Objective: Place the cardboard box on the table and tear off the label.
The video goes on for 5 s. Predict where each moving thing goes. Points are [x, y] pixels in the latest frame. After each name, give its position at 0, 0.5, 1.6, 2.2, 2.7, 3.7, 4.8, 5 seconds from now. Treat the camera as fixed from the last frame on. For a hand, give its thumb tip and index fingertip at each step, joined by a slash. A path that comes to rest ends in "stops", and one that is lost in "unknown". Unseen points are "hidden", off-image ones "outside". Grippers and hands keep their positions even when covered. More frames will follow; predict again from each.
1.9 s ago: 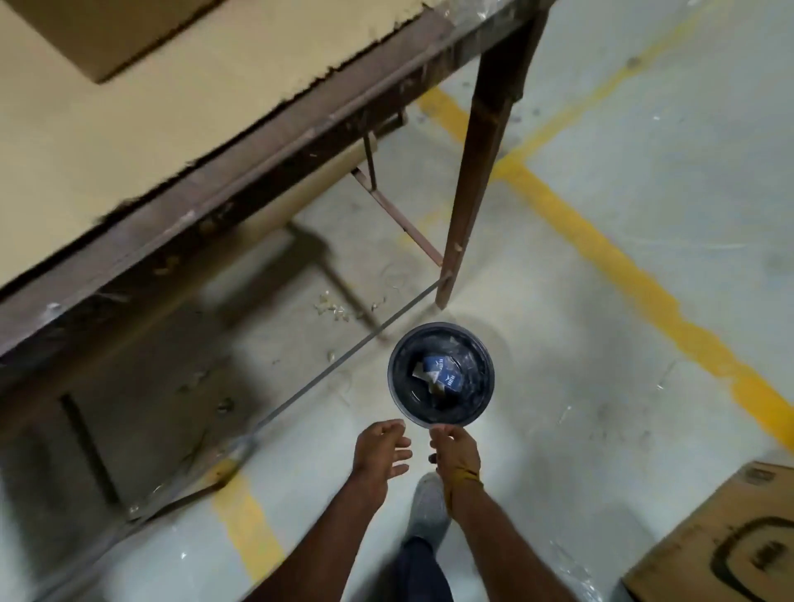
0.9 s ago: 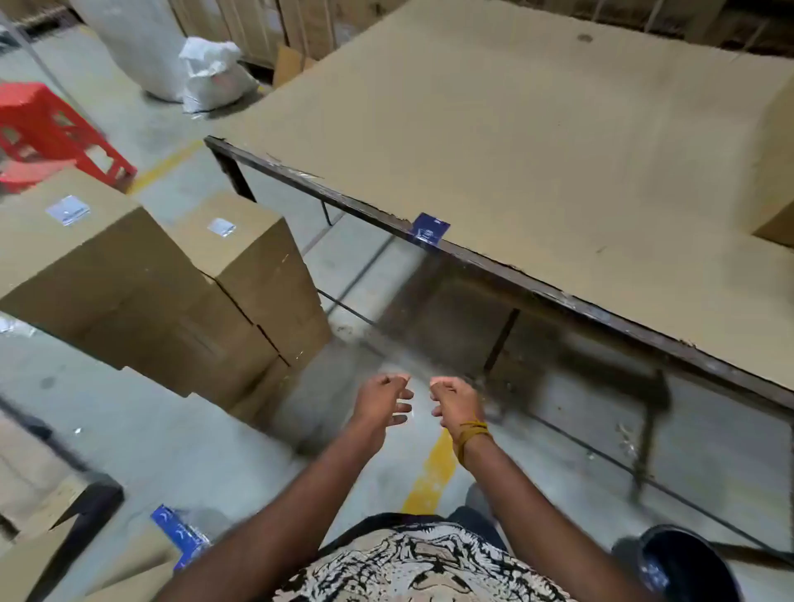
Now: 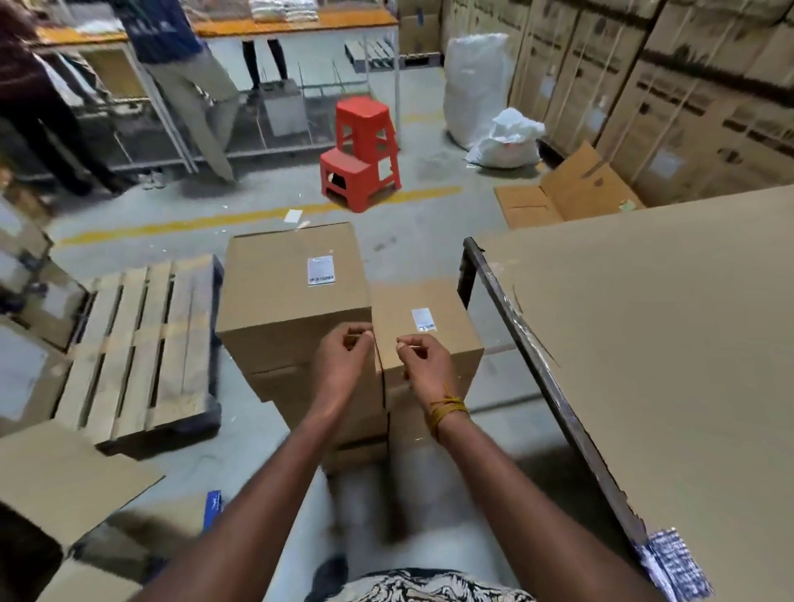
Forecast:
brown cardboard box: [295, 295] [299, 291] [606, 347] outside outside outside outside outside
white and blue barcode label: [321, 269] [321, 269] [714, 366] outside outside outside outside outside
left hand: [368, 331]/[375, 323] [282, 269]/[272, 258] [599, 329]/[594, 286] outside outside outside outside outside
right hand: [399, 345]/[396, 340] [346, 271]/[352, 258] [790, 429]/outside unknown

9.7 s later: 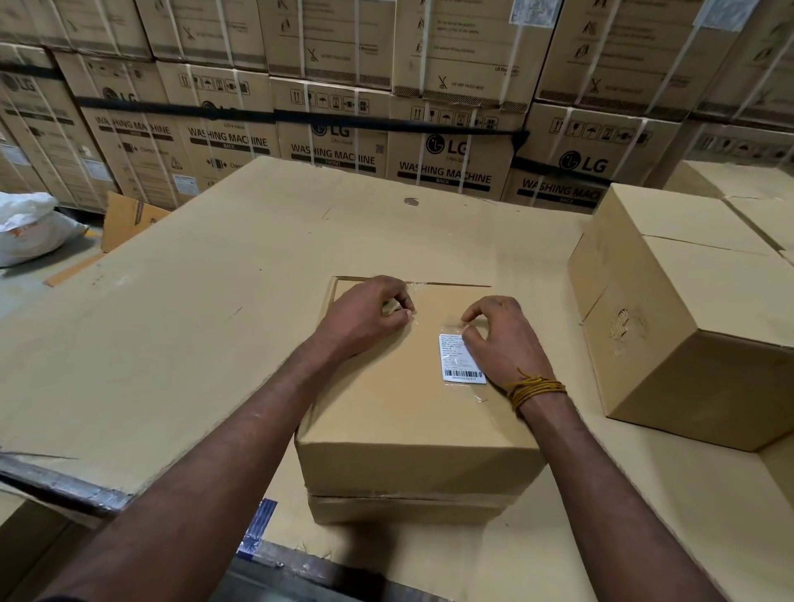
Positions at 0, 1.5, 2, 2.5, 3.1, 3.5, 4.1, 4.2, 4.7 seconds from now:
brown cardboard box: [414, 396] [415, 397] [419, 399] [421, 400] [421, 402] [420, 402] [406, 398] [404, 394] [400, 388]
white and blue barcode label: [462, 357] [462, 356] [467, 350] [469, 347] [466, 347] [431, 302] [397, 290] [396, 292] [402, 301]
left hand: [405, 314]/[409, 313] [406, 314]/[410, 315] [438, 315]/[437, 320] [466, 337]/[458, 345] [462, 337]/[453, 343] [425, 299]/[429, 303] [388, 286]/[401, 265] [388, 285]/[389, 249] [391, 292]/[412, 290]
right hand: [472, 327]/[465, 318] [482, 311]/[476, 313] [484, 298]/[483, 299] [490, 295]/[486, 292] [490, 285]/[479, 278] [487, 293]/[472, 287] [421, 361]/[438, 320] [408, 388]/[426, 339] [394, 384]/[420, 339]

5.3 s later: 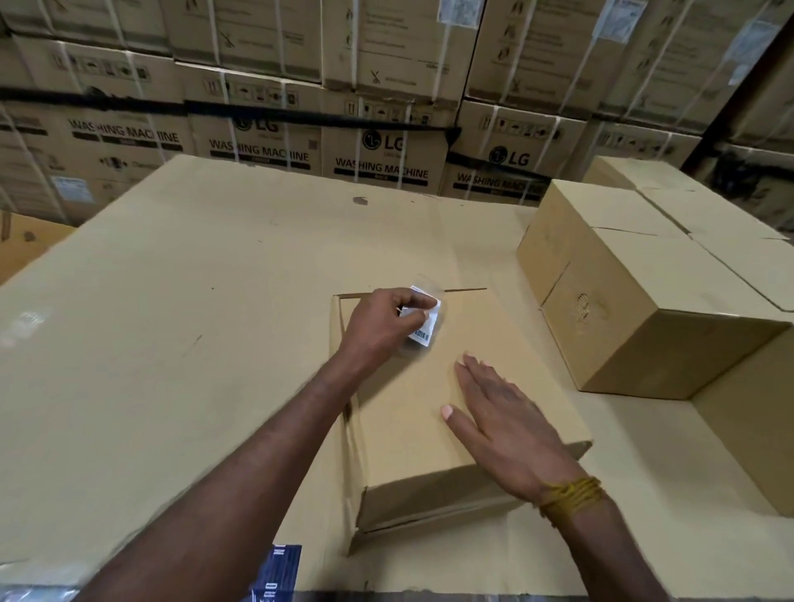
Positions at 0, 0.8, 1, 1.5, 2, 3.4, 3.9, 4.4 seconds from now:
right hand: [448, 404]/[459, 352] [445, 357]/[463, 320] [450, 408]/[459, 357] [450, 409]/[460, 358] [447, 409]/[455, 358] [432, 379]/[446, 337] [443, 377]/[457, 336] [454, 375]/[469, 336]

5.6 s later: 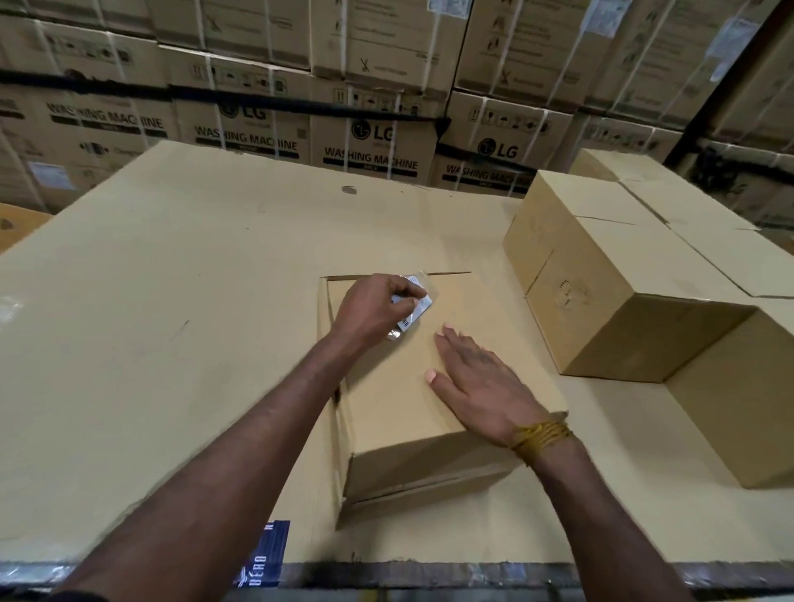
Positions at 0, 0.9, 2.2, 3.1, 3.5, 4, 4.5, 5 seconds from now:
brown cardboard box: [429, 389] [427, 388] [414, 392] [683, 444] [747, 420] [754, 412] stops
white and blue barcode label: [411, 305] [412, 307] [397, 341] [608, 388] [652, 359] [655, 345] [647, 491] outside
left hand: [407, 301]/[426, 294] [407, 300]/[425, 293] [397, 331]/[420, 323] [697, 399]/[715, 398] [768, 381]/[782, 376] [768, 374]/[785, 371] outside outside
right hand: [431, 370]/[439, 329] [411, 384]/[418, 340] [495, 363]/[505, 340] [763, 437]/[763, 416] outside outside outside outside

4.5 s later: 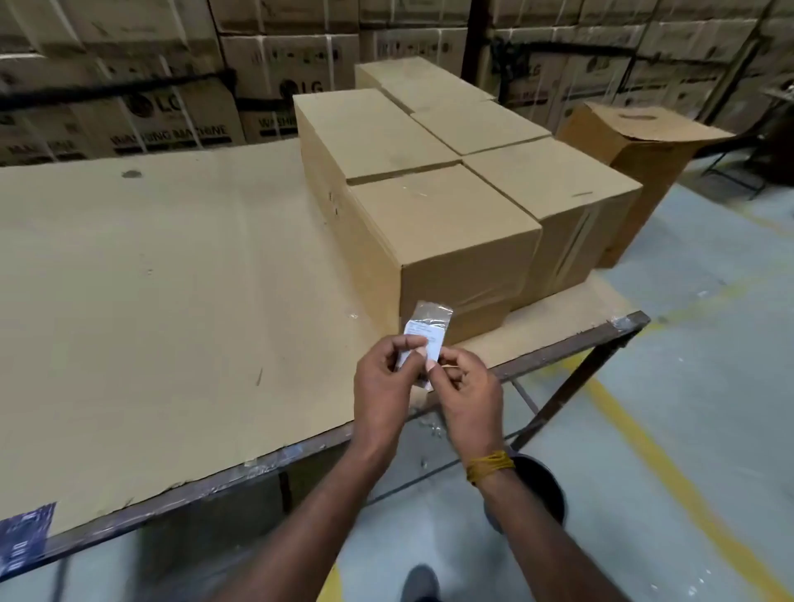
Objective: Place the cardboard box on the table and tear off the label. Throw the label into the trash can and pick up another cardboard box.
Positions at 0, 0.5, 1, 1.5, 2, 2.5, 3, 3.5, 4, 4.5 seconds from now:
white and blue barcode label: [423, 345] [470, 468] [517, 537] [512, 528] [514, 506] [514, 506] [514, 506] hidden hidden hidden
left hand: [420, 357]/[423, 346] [508, 460]/[500, 471] [556, 490]/[552, 489] [540, 499]/[540, 505] [535, 502]/[532, 502] [464, 541]/[466, 538] outside outside outside outside
right hand: [428, 362]/[427, 354] [504, 480]/[501, 469] [560, 516]/[558, 523] [547, 513]/[545, 514] [541, 513]/[540, 514] [476, 552]/[475, 547] outside outside outside outside

